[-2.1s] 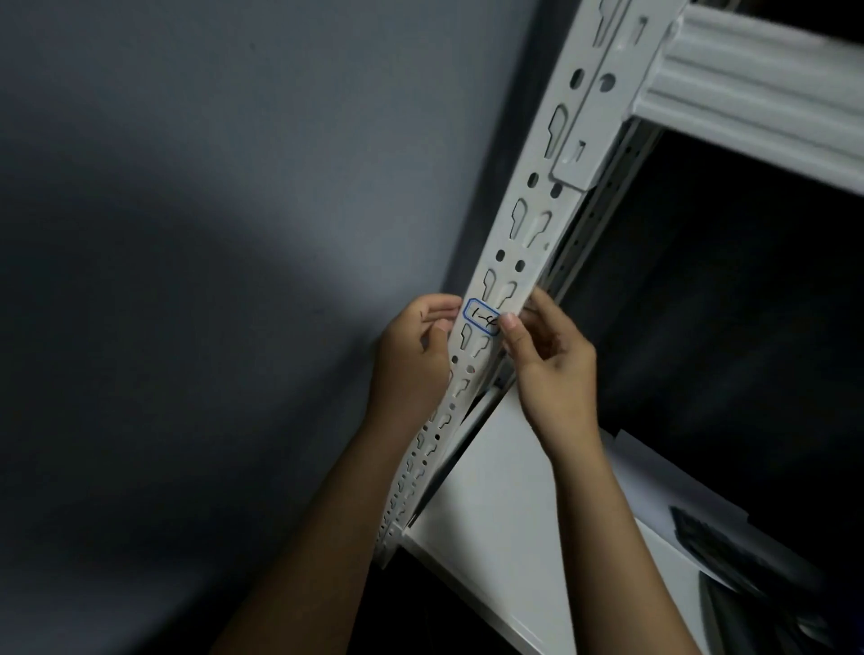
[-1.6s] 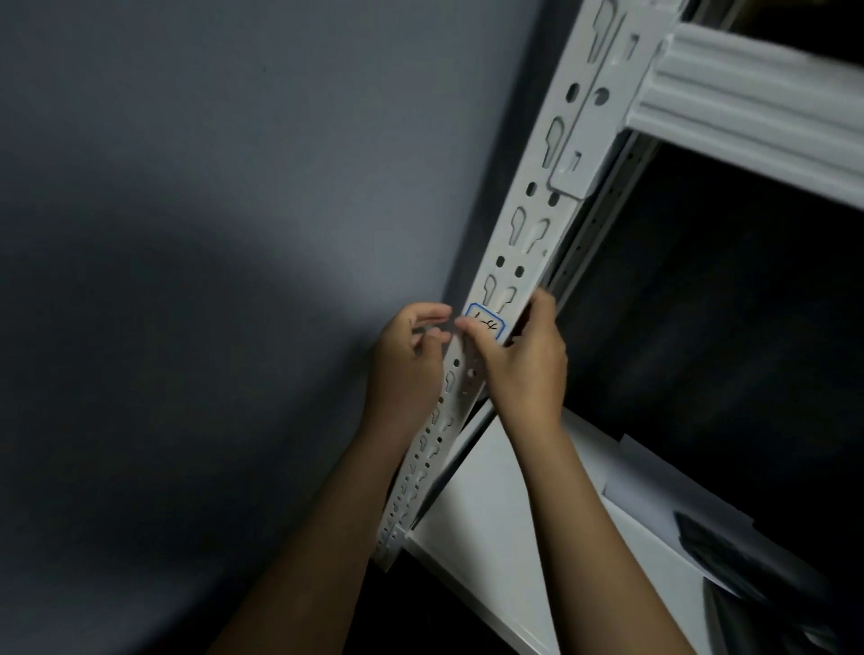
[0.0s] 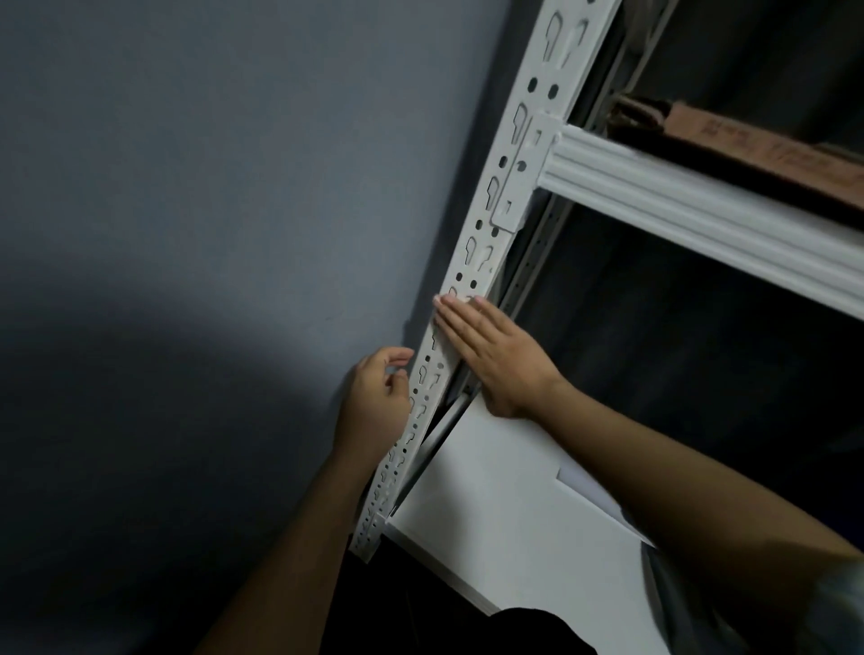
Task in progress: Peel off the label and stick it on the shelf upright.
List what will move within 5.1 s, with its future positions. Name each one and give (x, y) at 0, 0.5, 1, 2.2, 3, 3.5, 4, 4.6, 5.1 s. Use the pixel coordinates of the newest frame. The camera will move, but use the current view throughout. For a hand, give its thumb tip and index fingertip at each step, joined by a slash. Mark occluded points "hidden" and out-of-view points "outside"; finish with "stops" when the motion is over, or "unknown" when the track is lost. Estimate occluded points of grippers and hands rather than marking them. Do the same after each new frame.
left hand: (398, 369)/(411, 353) (386, 377)/(403, 361) (420, 280)/(420, 285) outside outside outside outside outside outside
right hand: (474, 372)/(444, 301) (474, 404)/(437, 341) (450, 293)/(455, 295) outside outside outside outside outside outside

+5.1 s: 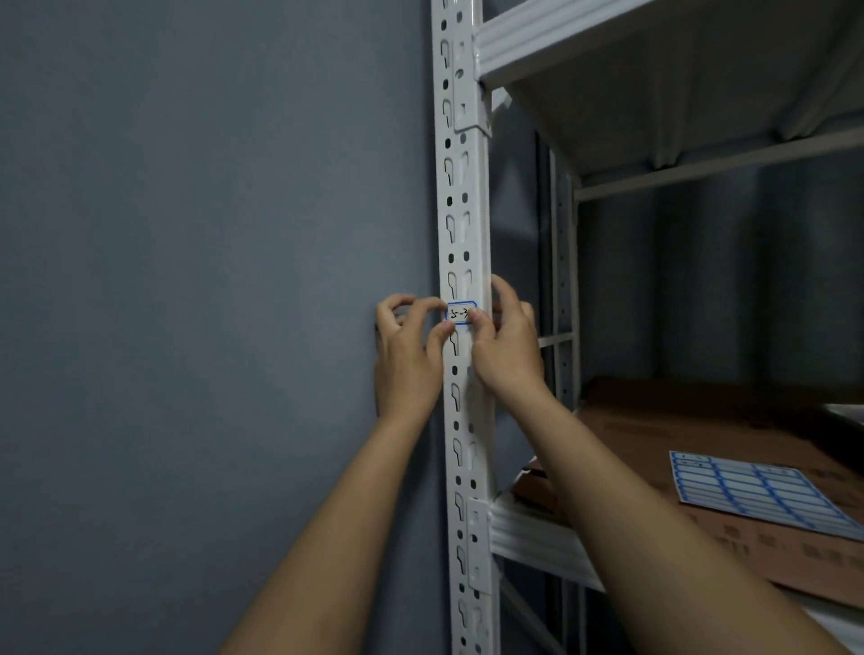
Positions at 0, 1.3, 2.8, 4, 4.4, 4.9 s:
left hand: (448, 319)/(446, 306) (446, 322)/(445, 316) (447, 318)/(445, 305) (443, 309)/(433, 313) (431, 279)/(429, 285) (446, 311)/(447, 303)

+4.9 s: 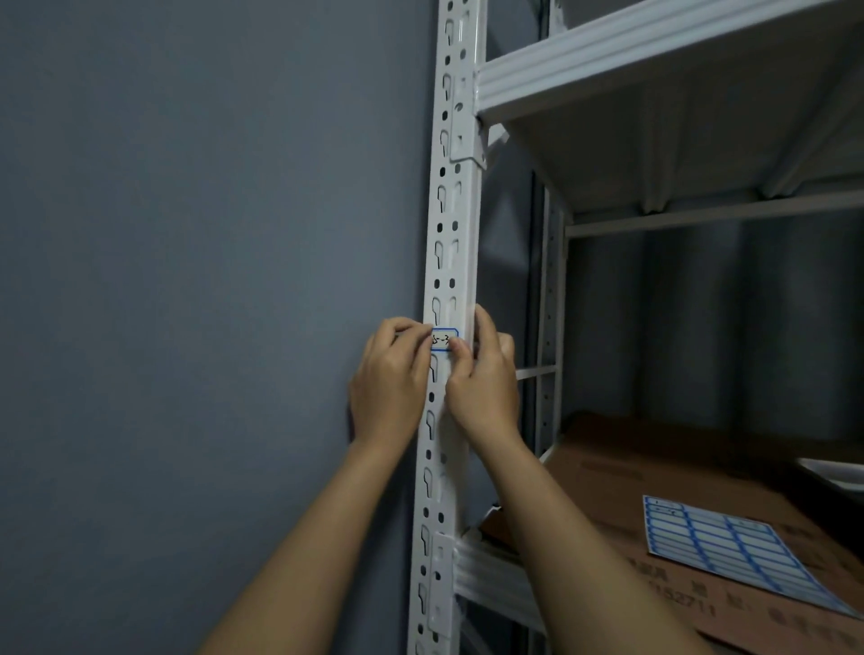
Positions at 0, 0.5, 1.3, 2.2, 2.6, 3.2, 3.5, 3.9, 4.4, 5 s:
left hand: (427, 336)/(429, 329) (426, 330)/(430, 331) (424, 334)/(432, 334) (434, 339)/(454, 335) (432, 340)/(454, 335) (417, 329)/(424, 297) (423, 334)/(418, 326) (425, 340)/(420, 332) (421, 323)/(411, 329) (421, 326)/(413, 326)

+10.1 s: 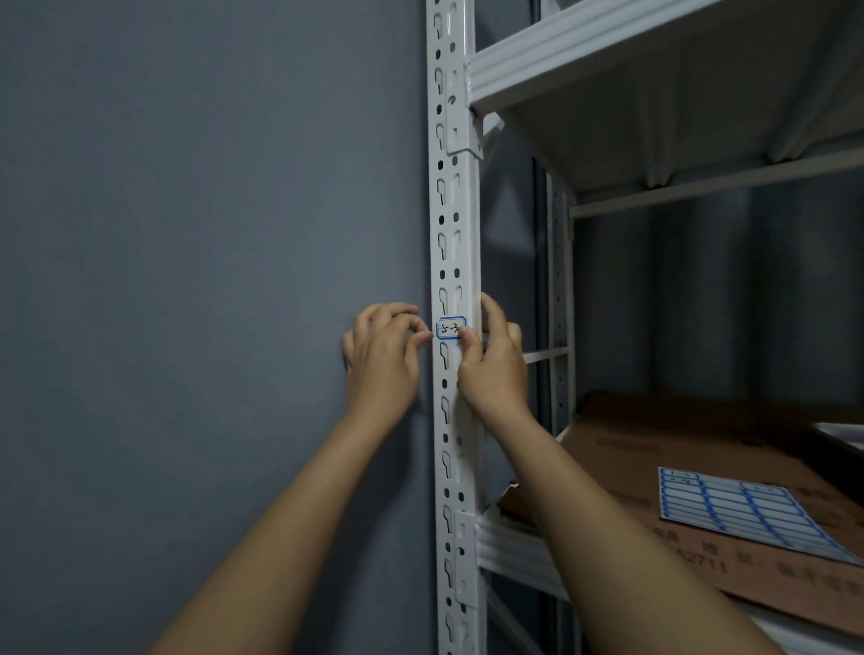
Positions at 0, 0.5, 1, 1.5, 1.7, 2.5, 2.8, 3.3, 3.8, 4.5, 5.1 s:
left hand: (419, 331)/(422, 334) (420, 329)/(427, 329) (427, 344)/(439, 342) (439, 340)/(446, 336) (435, 339)/(443, 332) (656, 341)/(677, 343) (832, 372)/(855, 382) (837, 402)/(828, 413) (651, 378)/(676, 389) (525, 356)/(538, 352) (730, 383)/(752, 389)
right hand: (466, 323)/(482, 292) (461, 332)/(480, 297) (439, 344)/(434, 337) (456, 343)/(453, 335) (453, 345)/(448, 334) (692, 339)/(690, 353) outside outside (681, 396)/(670, 398) (541, 354)/(535, 352) outside

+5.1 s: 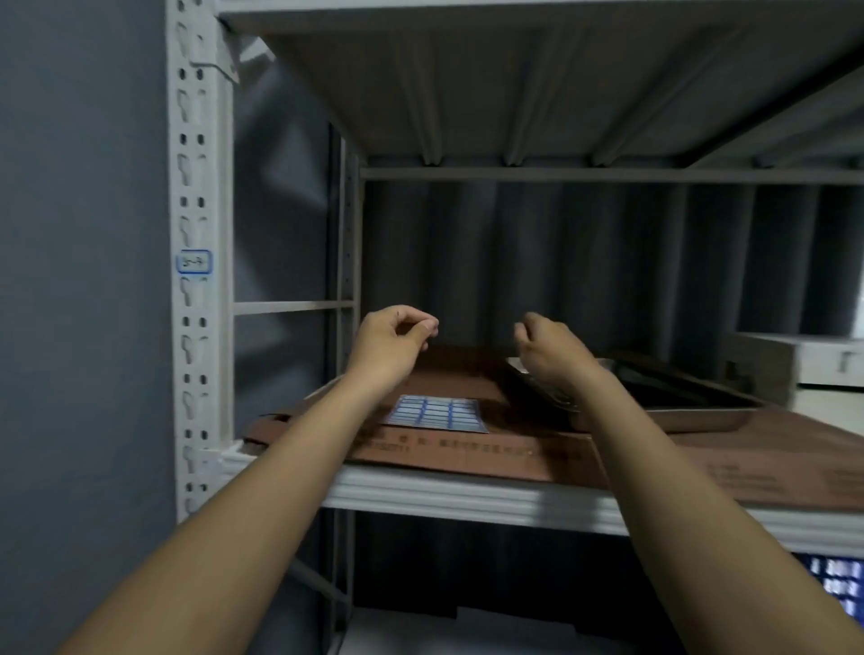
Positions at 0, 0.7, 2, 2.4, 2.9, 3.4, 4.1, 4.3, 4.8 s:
left hand: (427, 319)/(438, 322) (337, 290)/(335, 294) (179, 271)/(177, 257) (179, 268)/(177, 268) (179, 267)/(175, 263) (176, 265)/(174, 251) (177, 267)/(168, 258) (173, 270)/(173, 261) (173, 267)/(168, 253)
right hand: (515, 322)/(519, 344) (405, 339)/(408, 338) (210, 245)/(204, 232) (204, 243)/(207, 232) stops

